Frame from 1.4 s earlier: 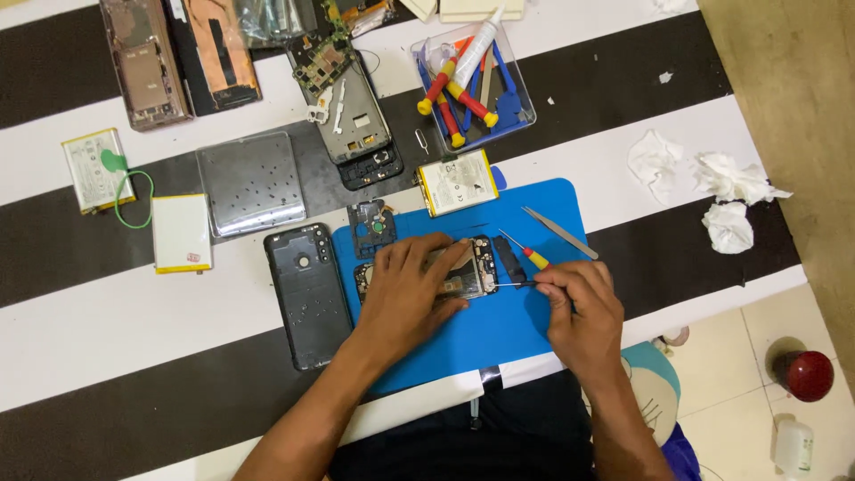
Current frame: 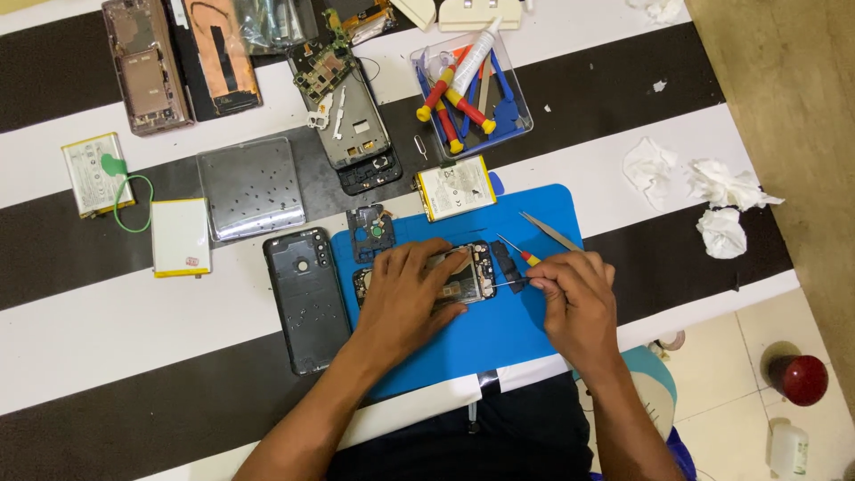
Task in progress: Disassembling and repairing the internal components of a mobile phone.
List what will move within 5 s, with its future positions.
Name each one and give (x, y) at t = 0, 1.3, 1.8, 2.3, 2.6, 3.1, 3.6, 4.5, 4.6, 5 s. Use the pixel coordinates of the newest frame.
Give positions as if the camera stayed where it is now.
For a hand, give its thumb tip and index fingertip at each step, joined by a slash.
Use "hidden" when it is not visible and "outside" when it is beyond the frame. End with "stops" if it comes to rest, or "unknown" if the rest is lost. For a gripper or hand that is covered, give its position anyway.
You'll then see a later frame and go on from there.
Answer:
thin black-handled metal pry tool: (525, 279) (526, 274) (519, 271) (516, 262) (518, 259) (517, 259) (522, 267) (520, 254) stops
right hand: (535, 273)/(526, 279) (536, 264)/(522, 272) (531, 255)/(509, 266) (529, 254)/(508, 266) (536, 252)/(509, 265) (535, 250)/(509, 264) (532, 259)/(519, 264) (490, 293)/(491, 289) stops

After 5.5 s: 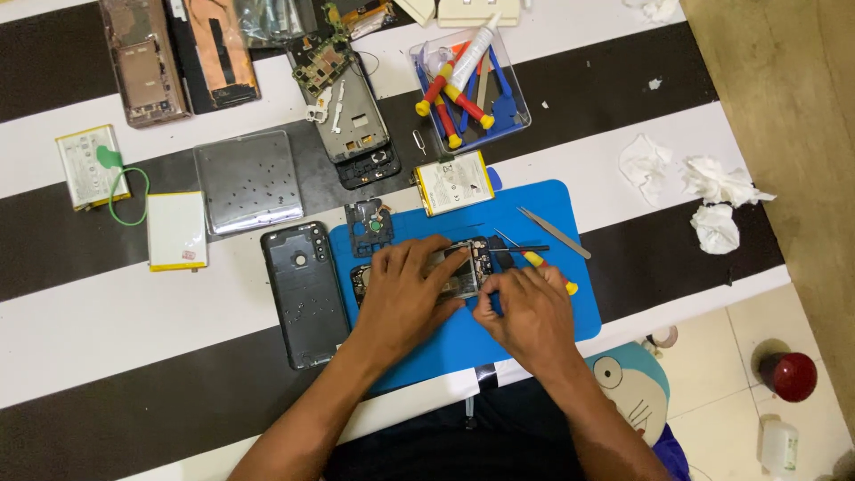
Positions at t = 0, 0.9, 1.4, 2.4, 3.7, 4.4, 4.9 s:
thin black-handled metal pry tool: (516, 249) (516, 249) (516, 249) (513, 239) (502, 223) stops
right hand: (487, 291)/(488, 294) (495, 289)/(491, 286) (490, 289)/(492, 286) (525, 259)/(519, 243) (487, 287)/(491, 290) (485, 294)/(488, 296) (488, 296)/(490, 299)

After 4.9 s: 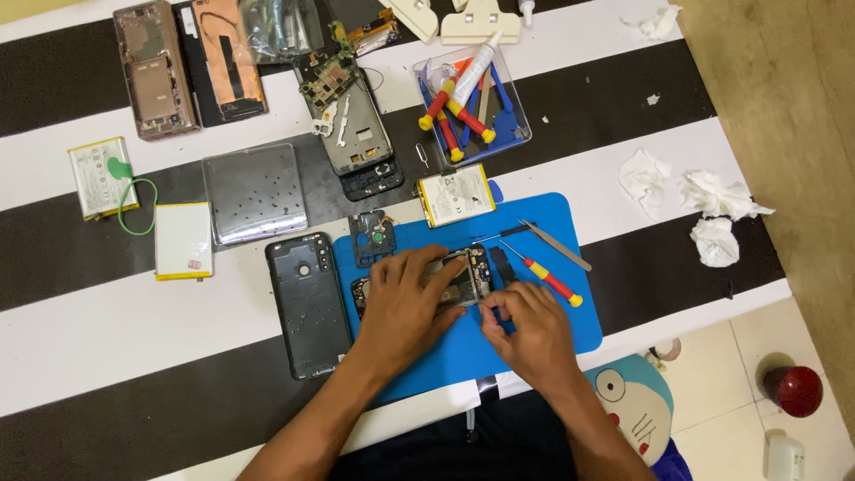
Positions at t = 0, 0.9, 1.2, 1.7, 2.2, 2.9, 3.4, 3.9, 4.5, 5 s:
thin black-handled metal pry tool: (502, 234) (502, 234) (502, 234) (502, 234) (505, 232) (525, 273) (514, 306) (508, 318) (518, 302) (520, 298)
right hand: (489, 306)/(491, 310) (467, 317)/(473, 314) (497, 305)/(506, 311) (514, 233)/(504, 220) (513, 227)/(502, 228) (528, 281)/(524, 271) (510, 317)/(518, 305) (497, 323)/(509, 318) (517, 308)/(517, 303) (528, 294)/(516, 298)

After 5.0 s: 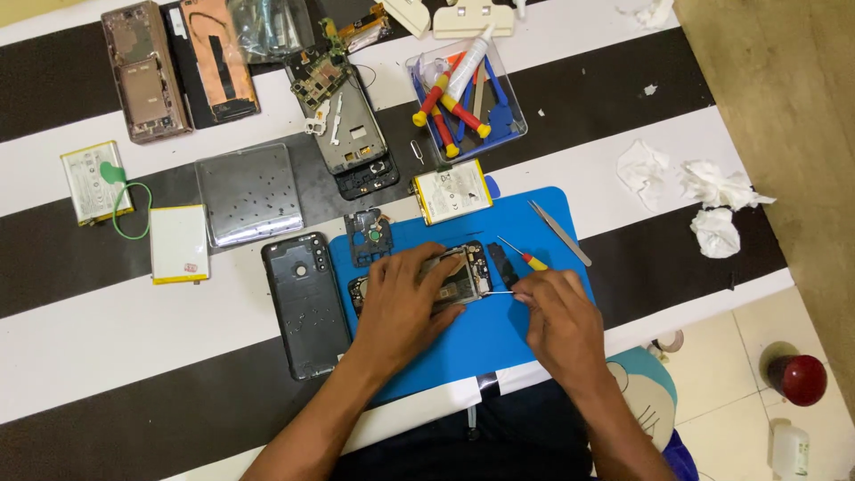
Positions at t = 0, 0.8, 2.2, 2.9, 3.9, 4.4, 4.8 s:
thin black-handled metal pry tool: (516, 293) (516, 288) (512, 285) (515, 284) (509, 305) (506, 310) (519, 297)
left hand: (457, 306)/(459, 258) (459, 304)/(461, 262) (459, 305)/(462, 261) (458, 305)/(461, 262) (458, 310)/(458, 262) (459, 310)/(459, 261) (444, 294)/(440, 241)
right hand: (524, 289)/(512, 293) (523, 283)/(512, 292) (525, 275)/(506, 289) (525, 282)/(513, 289) (503, 314)/(508, 306) (496, 312)/(504, 312) (513, 305)/(513, 288)

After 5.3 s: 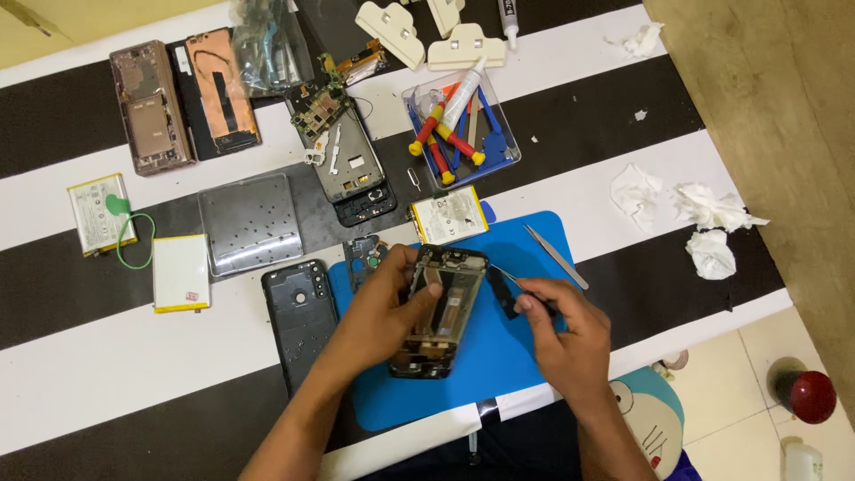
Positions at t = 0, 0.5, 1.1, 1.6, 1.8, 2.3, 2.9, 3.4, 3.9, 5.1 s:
thin black-handled metal pry tool: (522, 286) (496, 254) (486, 265) (480, 266) (481, 266) (486, 265) (481, 267) (482, 267) (476, 271) (460, 281)
left hand: (436, 291)/(435, 272) (436, 285)/(437, 250) (438, 286)/(443, 249) (440, 286)/(447, 248) (440, 286)/(446, 248) (438, 285)/(445, 247) (437, 286)/(445, 249) stops
right hand: (522, 302)/(521, 284) (499, 252)/(486, 247) (488, 260)/(472, 257) (484, 268)/(469, 264) (487, 269)/(469, 264) (492, 264)/(474, 261) (489, 267)/(469, 264) (490, 266)/(471, 262) (482, 270)/(466, 266) (463, 290)/(459, 276)

